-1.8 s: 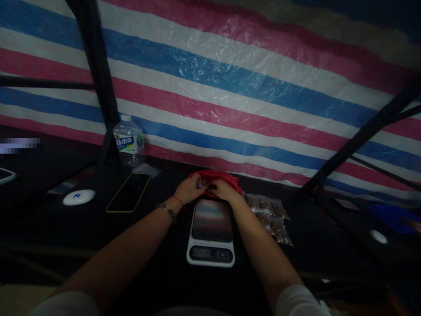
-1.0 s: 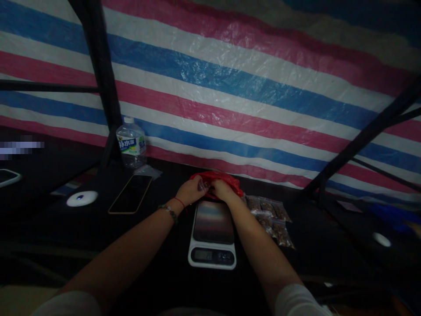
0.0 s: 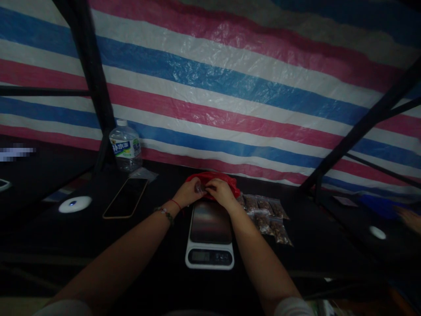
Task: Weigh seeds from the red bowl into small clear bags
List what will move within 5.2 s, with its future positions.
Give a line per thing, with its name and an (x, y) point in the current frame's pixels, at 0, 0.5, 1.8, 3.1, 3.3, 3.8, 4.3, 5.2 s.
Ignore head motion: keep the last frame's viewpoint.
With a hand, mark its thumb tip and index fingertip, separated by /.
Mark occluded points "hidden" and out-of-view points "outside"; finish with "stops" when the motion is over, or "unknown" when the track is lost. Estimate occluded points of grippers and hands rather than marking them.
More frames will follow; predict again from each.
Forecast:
small clear plastic cup: (199, 187) (199, 187) (213, 187) (211, 212) (211, 212) (211, 212) (211, 212) (214, 183)
small clear seed bag: hidden hidden (194, 183) (200, 187) stops
left hand: (205, 193)/(201, 187) (207, 191)/(201, 188) (200, 187)/(199, 180) (206, 194)/(206, 183) (208, 197)/(208, 185) (205, 197)/(207, 180) (206, 194)/(204, 179) (207, 194)/(207, 181)
right hand: (207, 189)/(204, 188) (206, 191)/(204, 181) (208, 191)/(207, 178) (215, 200)/(209, 198) (212, 188)/(206, 188) (200, 195)/(198, 192) (216, 181)/(211, 185) (211, 189)/(212, 175)

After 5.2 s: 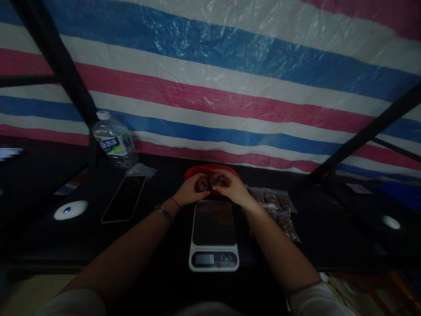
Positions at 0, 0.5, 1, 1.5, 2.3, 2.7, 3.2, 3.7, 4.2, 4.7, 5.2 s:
small clear plastic cup: (216, 180) (206, 181) (217, 201) (211, 215) (211, 215) (211, 215) (211, 215) (214, 214) (202, 188) stops
small clear seed bag: (202, 184) (199, 185) (194, 177) (193, 184) (193, 187) (194, 188) (193, 188) (205, 212) hidden hidden hidden
left hand: (209, 192)/(209, 177) (209, 191)/(209, 174) (202, 181)/(199, 169) (194, 188)/(203, 181) (193, 190)/(199, 190) (195, 190)/(201, 190) (195, 191)/(202, 191) (212, 227)/(214, 214) (205, 191)/(204, 188) stops
right hand: (213, 189)/(214, 172) (207, 185)/(202, 174) (216, 206)/(210, 193) (218, 186)/(209, 183) (211, 187)/(206, 189) (211, 193)/(204, 187) (212, 190)/(205, 185) (216, 186)/(211, 188) (213, 181)/(209, 181) (209, 181)/(204, 178) (208, 180)/(204, 181)

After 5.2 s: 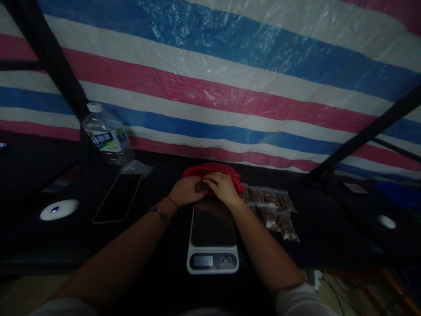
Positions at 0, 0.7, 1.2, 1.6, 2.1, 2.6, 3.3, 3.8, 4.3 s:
left hand: (207, 190)/(204, 187) (203, 189)/(201, 184) (205, 189)/(202, 187) (204, 188)/(201, 183) (201, 186)/(197, 183) (202, 186)/(197, 183) (201, 186)/(197, 183) (201, 186)/(197, 183) (204, 189)/(201, 187)
right hand: (207, 179)/(203, 180) (217, 191)/(214, 191) (214, 180)/(210, 180) (211, 180)/(206, 179) (211, 185)/(205, 185) (208, 184)/(201, 183) (210, 188)/(203, 183) (211, 187)/(205, 189) (211, 187)/(207, 188)

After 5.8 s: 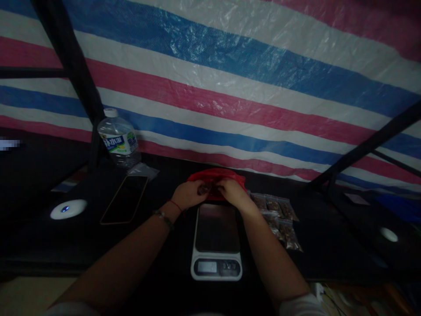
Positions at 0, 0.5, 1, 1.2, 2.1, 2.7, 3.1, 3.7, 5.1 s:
right hand: (219, 188)/(212, 187) (221, 197)/(217, 194) (222, 195)/(218, 194) (221, 195)/(217, 194) (209, 190)/(204, 185) (210, 195)/(207, 191) (205, 196)/(201, 190) (214, 192)/(206, 190) (214, 192)/(211, 193)

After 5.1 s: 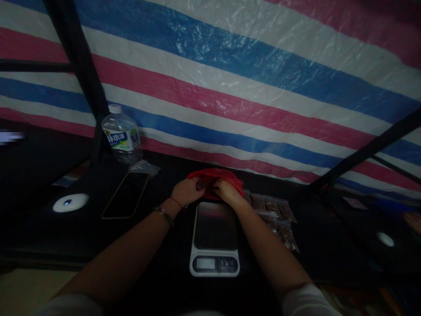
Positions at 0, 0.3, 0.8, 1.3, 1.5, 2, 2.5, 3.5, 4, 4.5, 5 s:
small clear plastic cup: (201, 184) (201, 184) (201, 185) (200, 186) (202, 186) (202, 187) (201, 186) (202, 187) (205, 190) (192, 176) (197, 178)
red plastic bowl of seeds: (215, 183) (215, 183) (215, 183) (215, 183) (215, 183) (215, 183) (215, 183) (215, 183) (215, 183) (217, 185) (221, 176)
left hand: (205, 189)/(201, 185) (205, 189)/(200, 185) (205, 189)/(201, 185) (206, 190)/(201, 185) (207, 190)/(202, 186) (209, 191)/(205, 188) (208, 190)/(204, 184) (208, 191)/(203, 186) (210, 194)/(208, 191) (198, 182)/(197, 174) (204, 184)/(205, 180)
right hand: (214, 190)/(211, 192) (216, 187)/(209, 187) (213, 192)/(206, 192) (215, 185)/(211, 186) (216, 183)/(211, 181) (208, 183)/(204, 182) (217, 195)/(214, 191) (221, 195)/(216, 191) (213, 188)/(208, 183) (233, 180)/(242, 163) (236, 173)/(233, 173)

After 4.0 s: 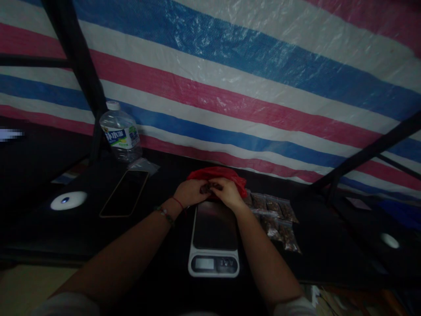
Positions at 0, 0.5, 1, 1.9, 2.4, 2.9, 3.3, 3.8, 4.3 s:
small clear plastic cup: (205, 189) (192, 174) (197, 177) (198, 182) (197, 184) (196, 182) (206, 188) stops
left hand: (210, 193)/(208, 190) (198, 181)/(197, 172) (204, 183)/(205, 179) (202, 188)/(202, 185) (202, 188)/(200, 186) (201, 185)/(201, 179) (209, 192)/(207, 188) stops
right hand: (213, 187)/(208, 182) (233, 179)/(242, 162) (237, 172)/(234, 172) (217, 186)/(207, 185) (210, 190)/(204, 191) (211, 186)/(205, 188) (216, 180)/(212, 176) (212, 184)/(207, 180) (216, 180)/(211, 177)

